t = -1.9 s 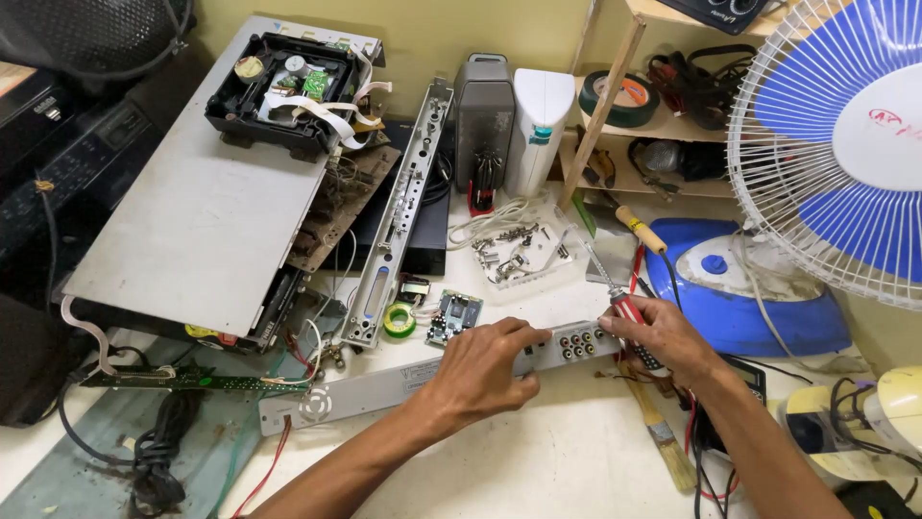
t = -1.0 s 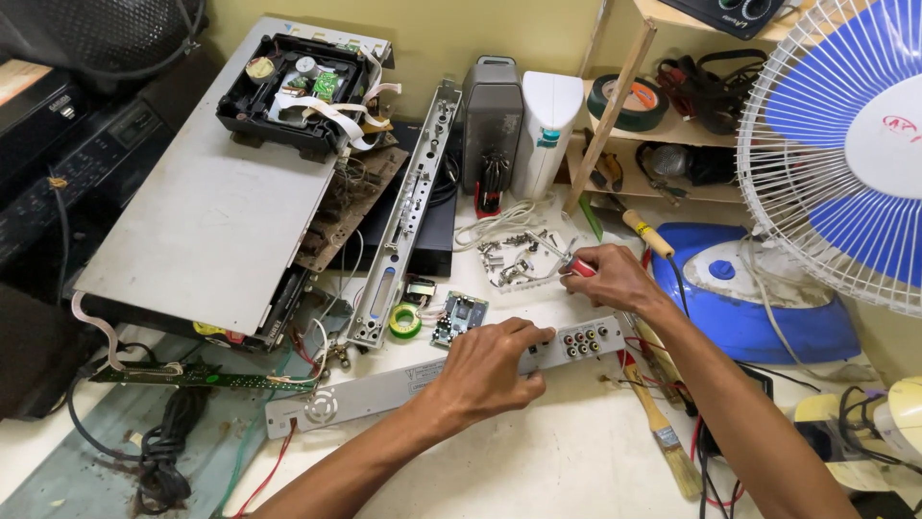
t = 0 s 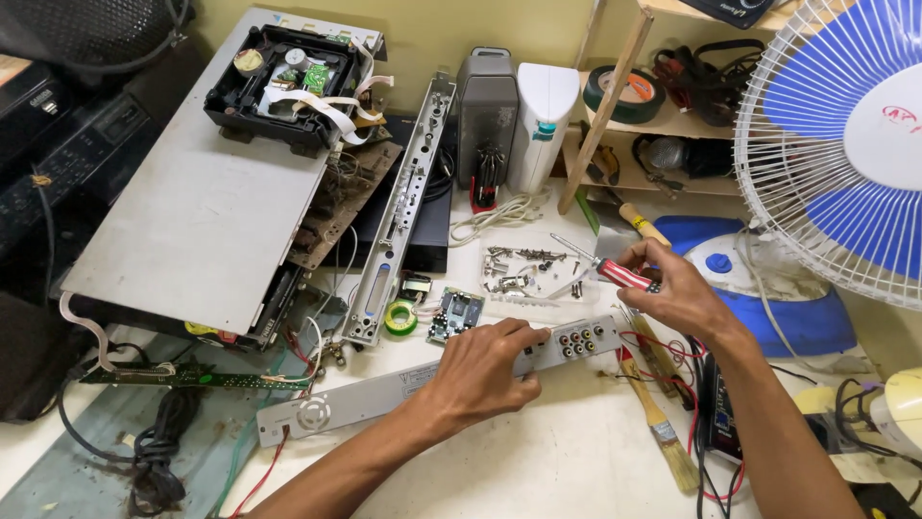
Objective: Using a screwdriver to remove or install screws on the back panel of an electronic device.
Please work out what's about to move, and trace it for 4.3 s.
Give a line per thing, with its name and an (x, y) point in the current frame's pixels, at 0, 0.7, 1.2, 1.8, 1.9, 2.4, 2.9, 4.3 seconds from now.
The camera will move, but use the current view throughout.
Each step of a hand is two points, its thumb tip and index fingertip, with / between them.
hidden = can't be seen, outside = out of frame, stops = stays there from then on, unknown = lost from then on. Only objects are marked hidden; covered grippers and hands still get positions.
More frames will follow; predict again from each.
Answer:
red and white flag-pattern screwdriver: (617, 274) (603, 262) (605, 260) (672, 276) (673, 288) (667, 313) (658, 316) (652, 326)
left hand: (524, 379)/(544, 340) (527, 378)/(545, 338) (527, 376)/(543, 336) (545, 367)/(541, 327) (546, 365)/(541, 324) (543, 358)/(540, 320) stops
right hand: (627, 297)/(624, 263) (610, 261)/(639, 244) (612, 257)/(639, 241) (688, 275)/(727, 241) (692, 291)/(728, 258) (678, 324)/(713, 282) (665, 327)/(697, 286) (664, 342)/(696, 301)

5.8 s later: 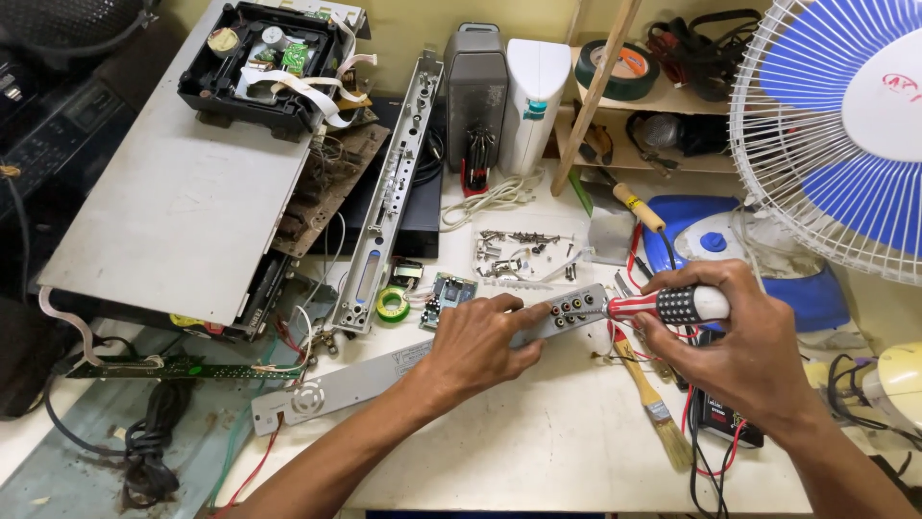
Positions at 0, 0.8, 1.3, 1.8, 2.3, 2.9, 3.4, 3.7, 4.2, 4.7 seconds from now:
red and white flag-pattern screwdriver: (638, 306) (614, 281) (610, 274) (602, 273) (600, 272) (602, 269) (603, 266) (608, 266) (603, 265) (593, 263)
right hand: (643, 328)/(669, 279) (632, 306)/(615, 265) (602, 298)/(606, 251) (621, 287)/(603, 253) (600, 271)/(607, 245) (597, 267)/(614, 234) (597, 261)/(611, 227) (608, 257)/(616, 240) (596, 250)/(611, 228) (587, 274)/(581, 230)

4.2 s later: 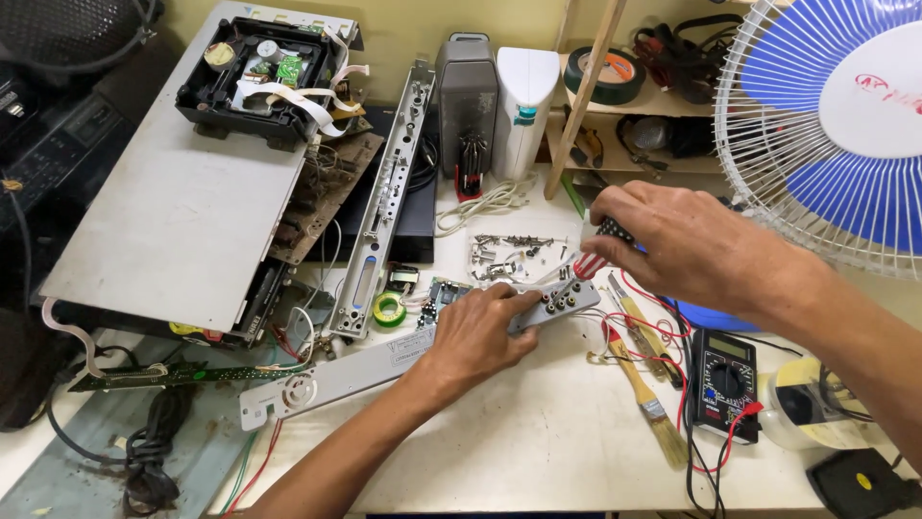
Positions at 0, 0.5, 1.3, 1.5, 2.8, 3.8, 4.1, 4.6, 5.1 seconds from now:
red and white flag-pattern screwdriver: (592, 262) (582, 261) (586, 262) (584, 265) (571, 266) (571, 267) (577, 265) stops
right hand: (585, 248)/(599, 227) (575, 271)/(569, 229) (586, 260)/(584, 231) (613, 271)/(581, 242) (558, 264)/(563, 230) (566, 270)/(565, 241) (570, 281)/(574, 235) (597, 272)/(599, 254) (575, 275)/(582, 244)

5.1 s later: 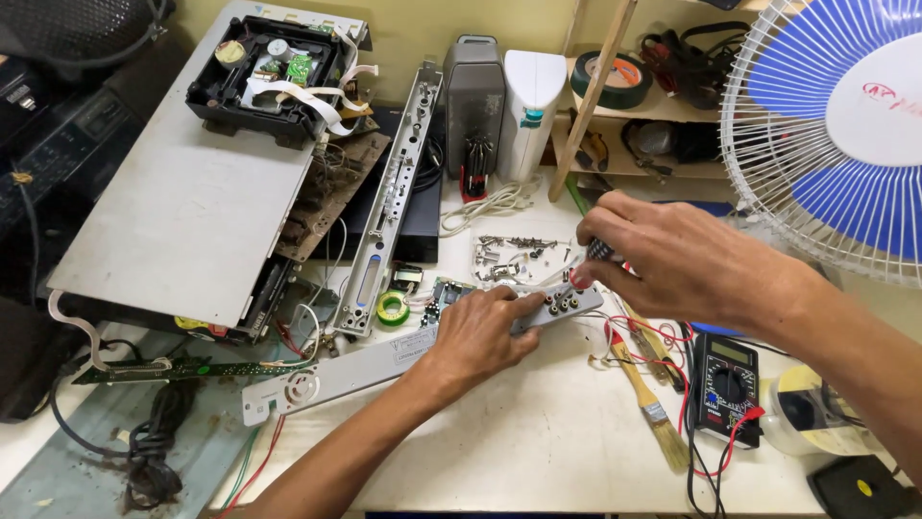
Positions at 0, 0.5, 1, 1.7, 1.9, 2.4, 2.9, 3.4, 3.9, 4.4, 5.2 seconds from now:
red and white flag-pattern screwdriver: (586, 271) (584, 273) (586, 272) (587, 269) (588, 266) (592, 267) (589, 271) (591, 270) (593, 270) (658, 216) (626, 255)
long gray back panel with jacks and circuit board: (424, 350) (423, 351) (424, 351) (424, 351) (423, 351) (423, 351) (423, 352) (422, 351) (423, 348) (426, 357) (436, 377)
left hand: (533, 330)/(541, 294) (533, 331)/(541, 295) (533, 332)/(540, 300) (535, 332)/(541, 295) (534, 331)/(540, 295) (533, 332)/(540, 296) (533, 332)/(540, 299) (532, 333)/(540, 296) (530, 333)/(541, 295) (532, 337)/(544, 299) (542, 360)/(556, 322)
right hand: (580, 277)/(587, 246) (573, 269)/(592, 239) (571, 265)/(610, 238) (586, 275)/(595, 245) (579, 282)/(594, 235) (612, 276)/(601, 250) (586, 274)/(596, 248) (597, 278)/(597, 247) (589, 277)/(604, 249) (672, 225)/(690, 184) (616, 277)/(616, 248)

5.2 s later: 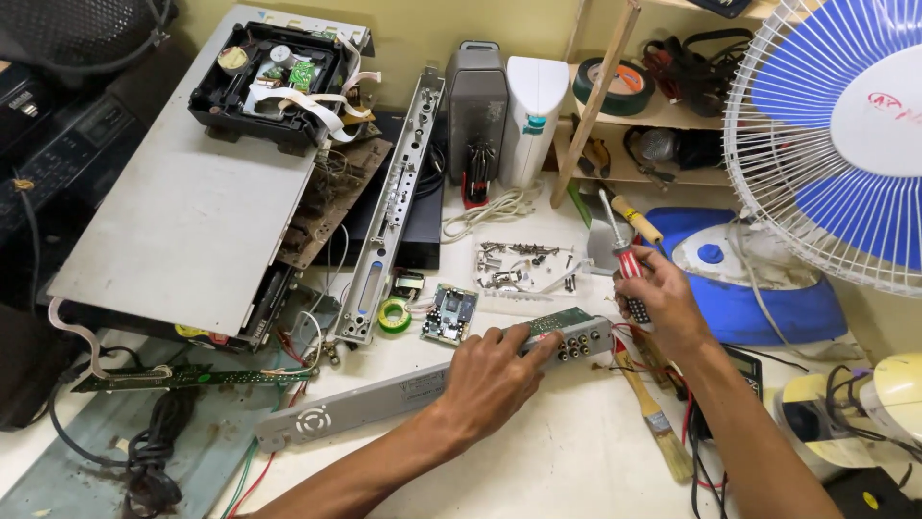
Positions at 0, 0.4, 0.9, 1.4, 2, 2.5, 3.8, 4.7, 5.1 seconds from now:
red and white flag-pattern screwdriver: (628, 262) (586, 262) (570, 257) (584, 251) (580, 259) (580, 264) (594, 255) (649, 219) (687, 214)
short white cable piece: (560, 278) (560, 278) (560, 278) (555, 264) (549, 268) (548, 271) (582, 296) (603, 241) (607, 227)
left hand: (543, 367)/(558, 329) (528, 367)/(548, 335) (549, 375)/(543, 332) (495, 321)/(498, 286) (481, 318)/(494, 302) (474, 328)/(496, 318) (473, 329)/(496, 317) (471, 328)/(496, 317) (459, 333)/(498, 305)
right hand: (618, 284)/(618, 254) (584, 279)/(587, 266) (579, 277)/(571, 260) (589, 269)/(587, 253) (586, 277)/(587, 261) (582, 283)/(582, 266) (593, 269)/(598, 250) (624, 228)/(633, 223) (662, 209)/(670, 210)

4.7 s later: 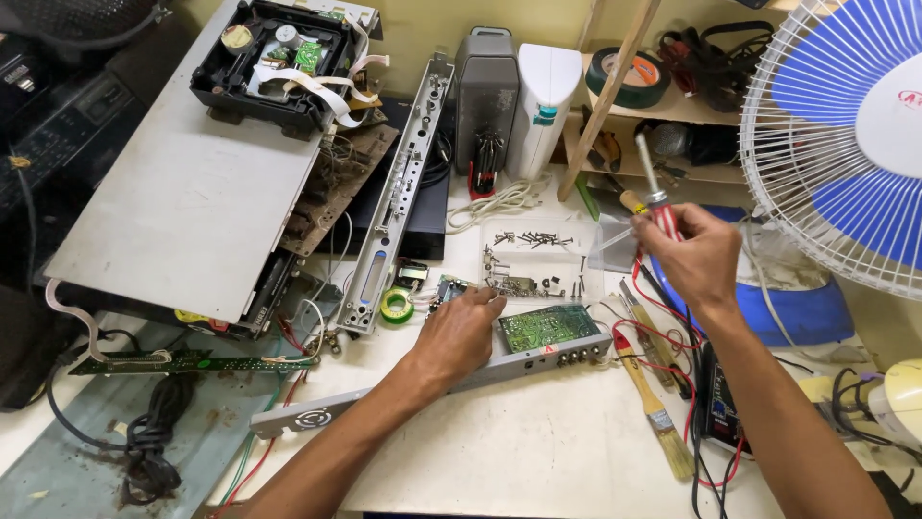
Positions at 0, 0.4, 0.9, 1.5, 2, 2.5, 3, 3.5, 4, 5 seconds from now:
red and white flag-pattern screwdriver: (663, 216) (701, 212) (706, 220) (594, 172) (441, 140) (429, 145) (412, 160) (566, 200) (617, 276) (617, 288)
clear plastic tray of screws: (534, 265) (533, 265) (533, 265) (534, 265) (513, 267) (512, 266) (509, 269) (531, 267) stops
short white cable piece: (617, 238) (620, 223) (670, 273) (544, 219) (390, 206) (385, 221) (362, 233) stops
right hand: (636, 224)/(646, 219) (676, 206)/(684, 207) (688, 221)/(706, 218) (566, 186)/(572, 184) (427, 161)/(431, 161) (414, 167)/(419, 174) (390, 174)/(399, 180) (556, 200)/(559, 194) (633, 298)/(639, 273) (633, 304)/(640, 274)

